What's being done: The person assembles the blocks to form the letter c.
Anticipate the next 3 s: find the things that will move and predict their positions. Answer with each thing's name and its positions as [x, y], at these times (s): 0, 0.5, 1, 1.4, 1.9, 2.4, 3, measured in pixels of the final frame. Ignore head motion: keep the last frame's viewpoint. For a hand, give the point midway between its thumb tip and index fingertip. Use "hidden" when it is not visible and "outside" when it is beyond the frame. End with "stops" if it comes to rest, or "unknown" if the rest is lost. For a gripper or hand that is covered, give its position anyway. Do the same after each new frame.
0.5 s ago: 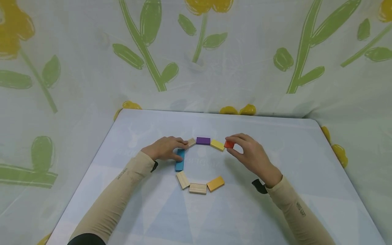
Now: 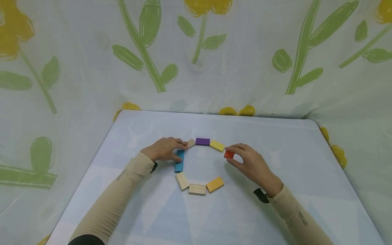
small red block: [229, 154] [226, 165] [224, 171] [224, 173] stops
right hand: [226, 157] [223, 168] [221, 174] [221, 174] [220, 176] [220, 178] unknown

